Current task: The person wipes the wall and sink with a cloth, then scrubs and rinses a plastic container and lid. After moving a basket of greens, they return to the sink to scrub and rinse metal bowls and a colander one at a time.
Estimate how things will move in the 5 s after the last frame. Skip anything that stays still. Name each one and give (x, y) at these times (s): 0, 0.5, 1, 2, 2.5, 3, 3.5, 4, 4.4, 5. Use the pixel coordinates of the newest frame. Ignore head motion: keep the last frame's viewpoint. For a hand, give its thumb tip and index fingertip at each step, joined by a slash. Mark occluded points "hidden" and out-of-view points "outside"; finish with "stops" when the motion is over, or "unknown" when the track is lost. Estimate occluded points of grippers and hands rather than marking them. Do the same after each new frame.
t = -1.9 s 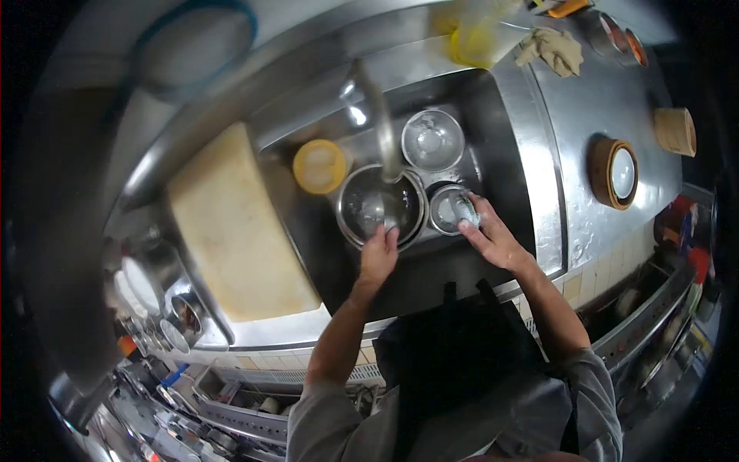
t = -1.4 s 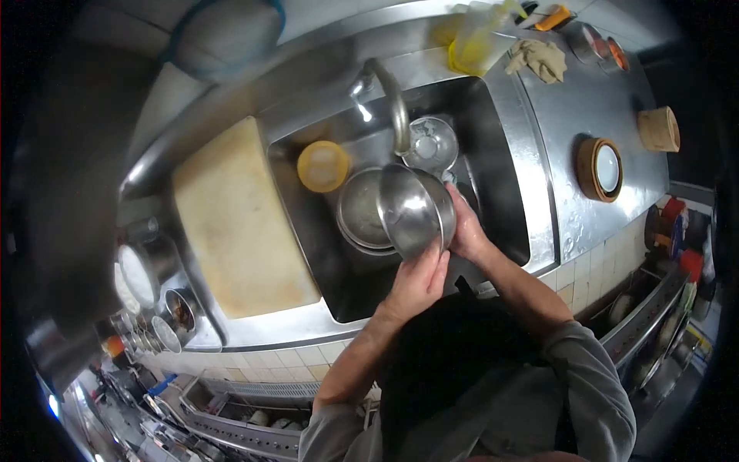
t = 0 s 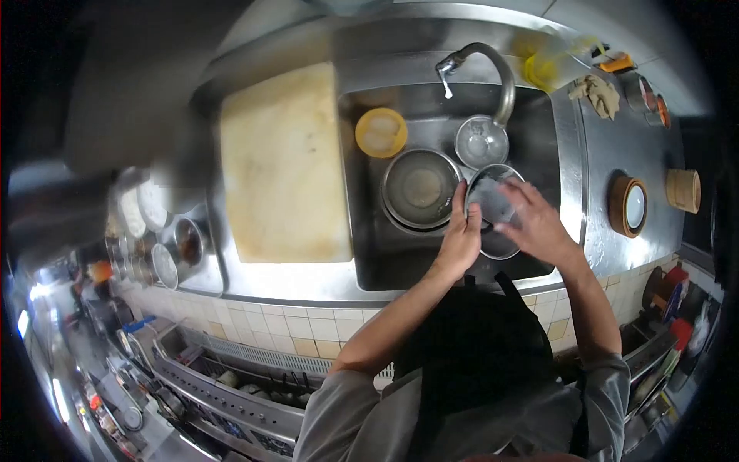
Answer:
gray-green scrub sponge: (490, 199) (487, 206) (478, 233) (522, 215) (499, 195) (500, 171) (506, 228) (512, 219) (517, 211) (512, 225)
small steel mixing bowl: (494, 211) (501, 214) (485, 214) (483, 139) stops
small steel colander: (421, 187) (421, 187) (421, 187) (423, 192) (473, 169) (494, 204) (458, 198) (496, 209) (526, 232) (496, 180)
left hand: (474, 202)/(461, 186) (473, 201)/(463, 180) (466, 190)/(457, 189) (444, 233)/(439, 225) (459, 200)/(462, 194) (492, 231)/(491, 225) (484, 247)/(490, 222) (457, 228)/(436, 195) (503, 235)/(487, 203) (471, 182)/(461, 183)
right hand: (503, 224)/(503, 185) (490, 217)/(487, 195) (473, 247)/(470, 225) (515, 223)/(519, 207) (498, 205)/(499, 175) (502, 182)/(494, 163) (510, 210)/(501, 198) (539, 221)/(539, 209) (511, 224)/(520, 195) (515, 231)/(511, 209)

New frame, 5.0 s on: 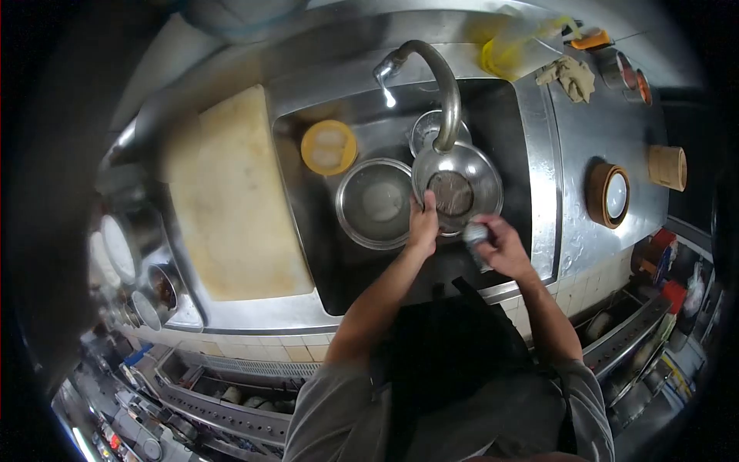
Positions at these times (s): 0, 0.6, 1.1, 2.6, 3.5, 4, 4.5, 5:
gray-green scrub sponge: (476, 239) (502, 253) (481, 209) (465, 206) (513, 231) (495, 243) (503, 241) (512, 239)
small steel colander: (456, 188) (456, 144) (456, 144) (456, 144) hidden hidden hidden hidden
medium steel colander: (379, 203) (384, 206) (431, 234) (477, 246) (457, 148) stops
large steel colander: hidden hidden (378, 205) (378, 205) (378, 205) (387, 208) (450, 231) (430, 212)
left hand: (429, 192)/(420, 191) (404, 248)/(396, 241) (461, 263)/(460, 246) (423, 242)/(409, 225) (417, 225)/(407, 207) (410, 250)/(401, 254) (468, 311)/(461, 305) (450, 297)/(456, 271)
right hand: (480, 245)/(474, 222) (507, 249)/(496, 229) (473, 221)/(470, 186) (461, 215)/(470, 196) (508, 243)/(507, 223) (487, 252)/(493, 223) (501, 201)/(479, 184) (472, 249)/(466, 238)

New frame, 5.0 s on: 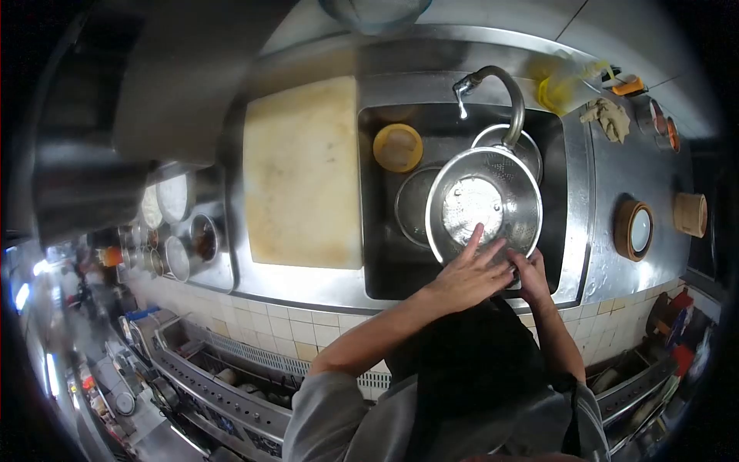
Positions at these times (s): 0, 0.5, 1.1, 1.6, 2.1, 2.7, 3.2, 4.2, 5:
gray-green scrub sponge: (549, 242) (557, 241) (545, 242) (534, 243) (535, 244) (481, 238) (486, 276) (585, 237) (495, 220)
large steel colander: (484, 210) (469, 214) (526, 218) (517, 170) stops
large steel mixing bowl: (420, 206) (420, 206) (420, 206) (420, 206) (440, 208) (446, 217) (454, 230) (470, 224) (522, 214)
left hand: (491, 286)/(500, 262) (432, 242)/(421, 212) (494, 217)/(482, 200) (472, 226)/(456, 203) (449, 246)/(443, 245) (462, 249)/(457, 251) (479, 290)/(470, 284) (430, 249)/(435, 237) (484, 218)/(477, 212)
right hand: (514, 251)/(509, 243) (539, 239)/(545, 225) (484, 245)/(484, 220) (529, 253)/(530, 234) (531, 259)/(533, 234) (471, 264)/(468, 231) (494, 240)/(474, 233) (579, 228)/(573, 220) (490, 239)/(490, 215)

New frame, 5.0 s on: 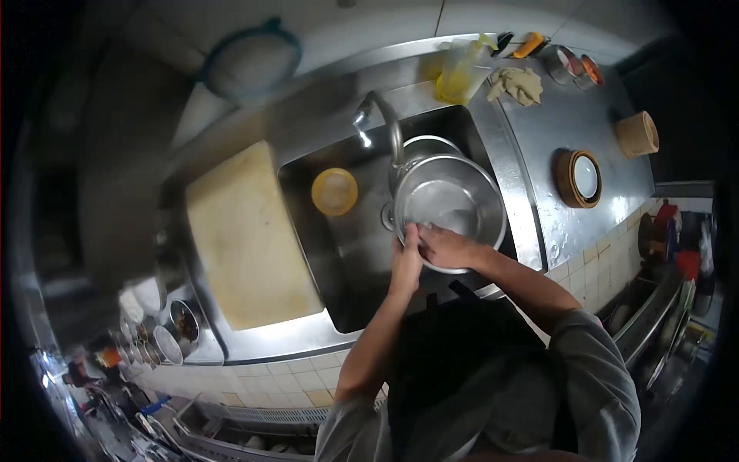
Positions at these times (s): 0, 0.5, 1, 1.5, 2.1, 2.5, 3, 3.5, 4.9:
gray-green scrub sponge: (425, 229) (460, 220) (425, 196) (402, 193) (372, 191) (369, 185) (365, 178) (361, 171) (299, 141)
large steel mixing bowl: (449, 214) (440, 213) (441, 236) stops
chrome faucet lever: (365, 137) (365, 137) (361, 123) stops
left hand: (413, 231)/(409, 226) (369, 173)/(362, 172) (353, 128)/(370, 129) (367, 171)/(382, 162) (375, 181)/(375, 173) (352, 194)/(367, 174) (396, 143)/(403, 136) (367, 167)/(378, 161) (372, 158)/(351, 140)
right hand: (427, 248)/(419, 226) (458, 230)/(452, 209) (420, 205)/(419, 185) (376, 167)/(373, 160) (379, 165)/(372, 160) (399, 162)/(374, 168) (430, 123)/(412, 121) (397, 144)/(383, 141) (398, 130)/(376, 136)

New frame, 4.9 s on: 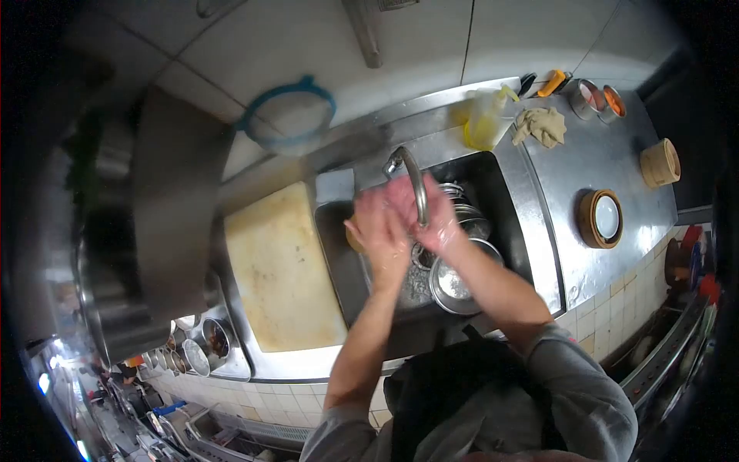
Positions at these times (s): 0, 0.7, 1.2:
chrome faucet lever: (389, 170) (392, 172) (382, 205)
left hand: (400, 211)/(382, 193) (396, 169)/(400, 176) (362, 312)/(356, 307)
right hand: (425, 184)/(405, 190) (411, 223)/(401, 219) (463, 259)/(452, 258)

